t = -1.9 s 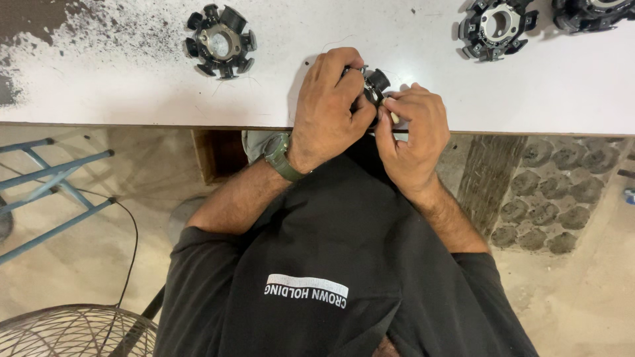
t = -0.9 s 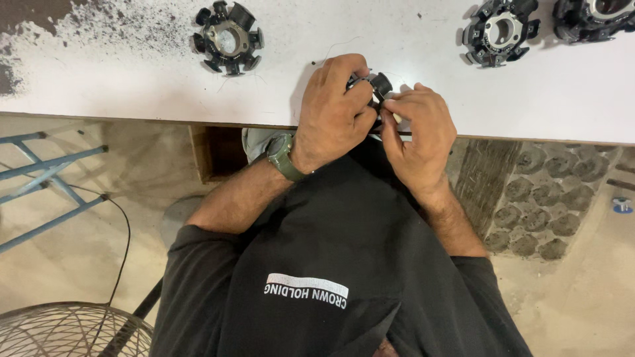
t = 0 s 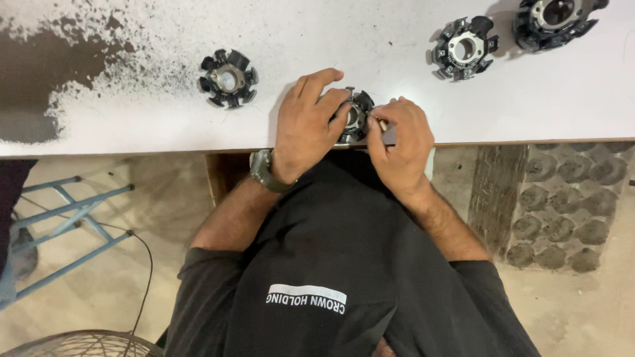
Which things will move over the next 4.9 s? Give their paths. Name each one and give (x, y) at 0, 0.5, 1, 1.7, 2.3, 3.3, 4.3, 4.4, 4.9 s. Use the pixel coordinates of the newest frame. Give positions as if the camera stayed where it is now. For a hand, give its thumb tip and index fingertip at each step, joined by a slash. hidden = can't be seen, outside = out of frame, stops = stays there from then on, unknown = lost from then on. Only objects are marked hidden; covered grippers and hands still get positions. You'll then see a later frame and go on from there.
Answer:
small scraper blade with taped grip: (381, 123) (374, 124) (366, 128) (384, 120) (368, 123) (350, 136) (344, 134) (346, 135) (351, 131)
black stator with metal hub: (348, 116) (347, 117) (349, 117) (368, 114) (413, 83) stops
black stator with metal hub: (227, 78) (227, 78) (227, 78) (227, 78) (326, 119) (320, 123) stops
left hand: (345, 107)/(344, 92) (341, 112)/(344, 99) (334, 114)/(333, 106) (319, 112)/(304, 93) (343, 144)/(324, 100) (324, 129)/(318, 114) (320, 126)/(313, 125) (321, 126)/(314, 125) (314, 121)/(303, 117)
right hand: (373, 117)/(380, 112) (365, 120)/(371, 113) (358, 124)/(361, 117) (376, 111)/(379, 106) (371, 132)/(379, 127) (345, 134)/(346, 125) (340, 132)/(341, 124) (340, 132)/(341, 125) (345, 127)/(347, 120)

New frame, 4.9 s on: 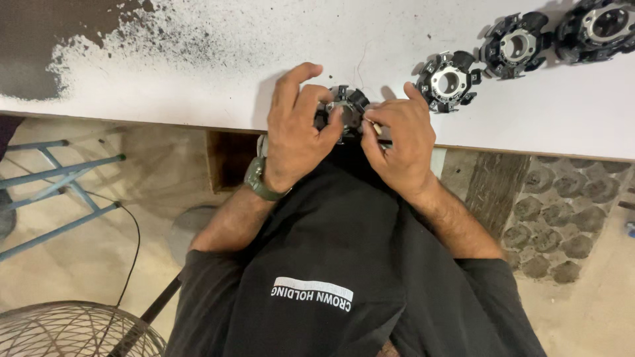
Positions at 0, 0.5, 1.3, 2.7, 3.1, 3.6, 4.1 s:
small scraper blade with taped grip: (374, 125) (372, 118) (372, 121) (363, 130) (362, 132) (360, 131) (428, 86)
black stator with metal hub: (342, 113) (339, 111) (344, 116) (345, 120) (346, 120) (347, 119) (356, 88)
left hand: (337, 110)/(327, 105) (339, 110)/(335, 95) (336, 110)/(340, 97) (328, 118)/(332, 109) (332, 118)/(334, 110) (333, 120)/(333, 113) (357, 119)/(342, 57)
right hand: (368, 120)/(373, 113) (365, 113)/(370, 105) (364, 117)/(369, 111) (356, 126)/(361, 122) (356, 125)/(360, 123) (355, 123)/(359, 122) (427, 100)/(445, 97)

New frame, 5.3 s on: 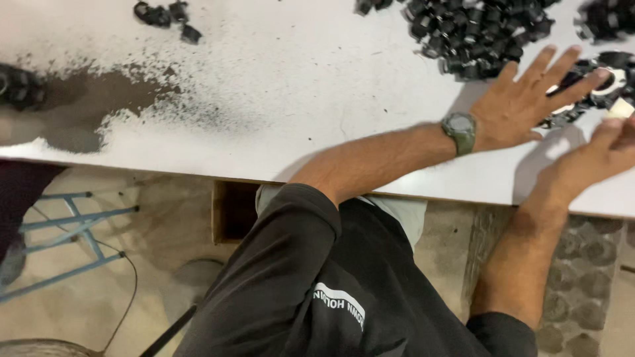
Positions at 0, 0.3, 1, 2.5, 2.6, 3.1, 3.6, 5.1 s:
small scraper blade with taped grip: (621, 108) (546, 146) (459, 145) (384, 162) (375, 160) (378, 163) (374, 184) (377, 182)
black stator with metal hub: (12, 84) (12, 84) (59, 82) (353, 164) stops
black stator with metal hub: (25, 93) (25, 93) (75, 90) (259, 118) stops
left hand: (557, 122)/outside (364, 194)/(384, 150) (7, 50)/(26, 47) (360, 190)/(350, 158) (360, 177)/(352, 161) (351, 177)/(353, 160) (353, 170)/(352, 161) (355, 171)/(355, 164)
right hand: (620, 116)/(624, 108) (547, 155)/(564, 151) (460, 154)/(475, 151) (388, 173)/(391, 168) (378, 167)/(382, 162) (375, 165)/(381, 158) (367, 181)/(373, 174) (369, 178)/(373, 173)

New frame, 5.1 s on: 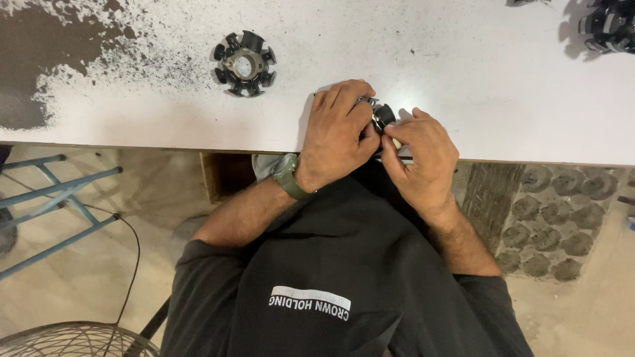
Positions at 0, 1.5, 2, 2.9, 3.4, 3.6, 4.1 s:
small scraper blade with taped grip: (394, 141) (399, 133) (399, 128) (394, 129) (386, 141) (386, 145) (393, 135)
left hand: (367, 126)/(366, 119) (366, 127)/(360, 110) (363, 117)/(366, 104) (364, 127)/(367, 116) (358, 123)/(359, 114) (353, 127)/(353, 119) (349, 125)/(344, 109)
right hand: (384, 136)/(390, 130) (392, 130)/(400, 121) (388, 126)/(397, 117) (384, 128)/(390, 121) (377, 137)/(382, 132) (378, 139)/(383, 136) (389, 127)/(393, 121)

